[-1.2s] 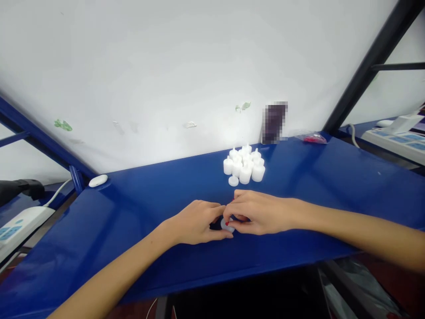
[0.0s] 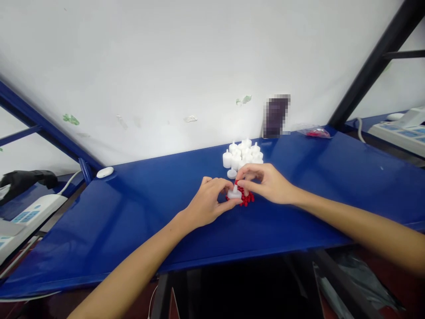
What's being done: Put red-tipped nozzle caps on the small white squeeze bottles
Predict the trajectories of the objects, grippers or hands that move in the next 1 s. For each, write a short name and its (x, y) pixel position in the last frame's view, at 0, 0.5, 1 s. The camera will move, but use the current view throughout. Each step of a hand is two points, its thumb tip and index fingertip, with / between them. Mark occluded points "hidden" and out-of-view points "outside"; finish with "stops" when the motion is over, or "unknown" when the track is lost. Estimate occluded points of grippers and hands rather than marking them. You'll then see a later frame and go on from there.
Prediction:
white nozzle cap: (234, 193) (216, 179) (203, 182)
small red tip: (236, 183) (225, 171) hidden
left hand: (240, 201)/(232, 193) (225, 183)/(227, 169) (217, 178)/(217, 181)
right hand: (238, 184)/(238, 184) (237, 189)/(224, 173) (244, 183)/(231, 178)

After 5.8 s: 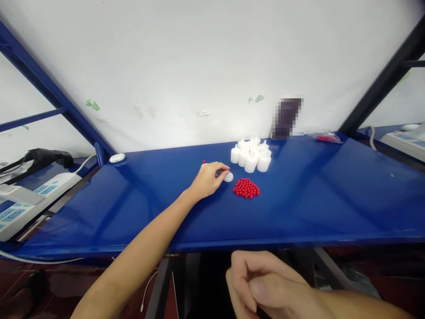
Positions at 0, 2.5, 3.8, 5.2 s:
white nozzle cap: (228, 176) (204, 168) (208, 164) (208, 164)
left hand: (228, 172)/(230, 171) (213, 163)/(214, 174) (198, 160)/(198, 163) (232, 191)/(233, 192)
right hand: (247, 287)/(252, 305) outside (265, 155)/(260, 156) (253, 163)/(251, 162)

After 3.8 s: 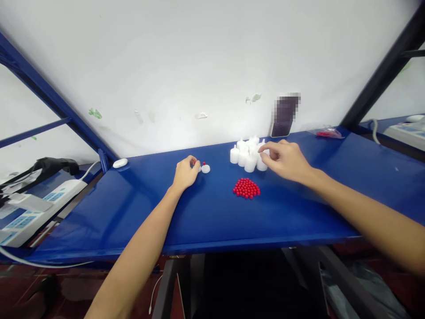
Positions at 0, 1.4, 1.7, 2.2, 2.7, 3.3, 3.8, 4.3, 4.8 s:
white nozzle cap: hidden (247, 165) (249, 165) (242, 173) (242, 175) (240, 183) (239, 187) (223, 179) (204, 168)
small red tip: hidden hidden (235, 188) (234, 170) (236, 170) (235, 173) (222, 169) (211, 165) (201, 162)
left hand: (198, 162)/(198, 165) (232, 191)/(233, 193) (233, 192)/(235, 191) (234, 172)/(234, 172) (235, 174)/(235, 173) (240, 185)/(230, 178) (241, 187)/(231, 182) (223, 180)/(217, 179) (207, 168)/(199, 172)
right hand: (263, 155)/(259, 156) (252, 163)/(249, 162) (254, 160)/(249, 157) (239, 177)/(237, 171) (237, 178)/(238, 174) (235, 180)/(238, 178) (234, 180)/(236, 185) (242, 169)/(241, 177) (245, 169)/(244, 174)

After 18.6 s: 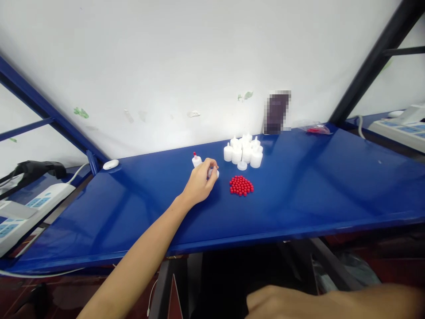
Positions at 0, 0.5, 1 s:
white nozzle cap: (214, 174) (213, 176) (206, 169)
left hand: (216, 169)/(217, 169) (221, 172)/(218, 178) (220, 185)/(224, 185)

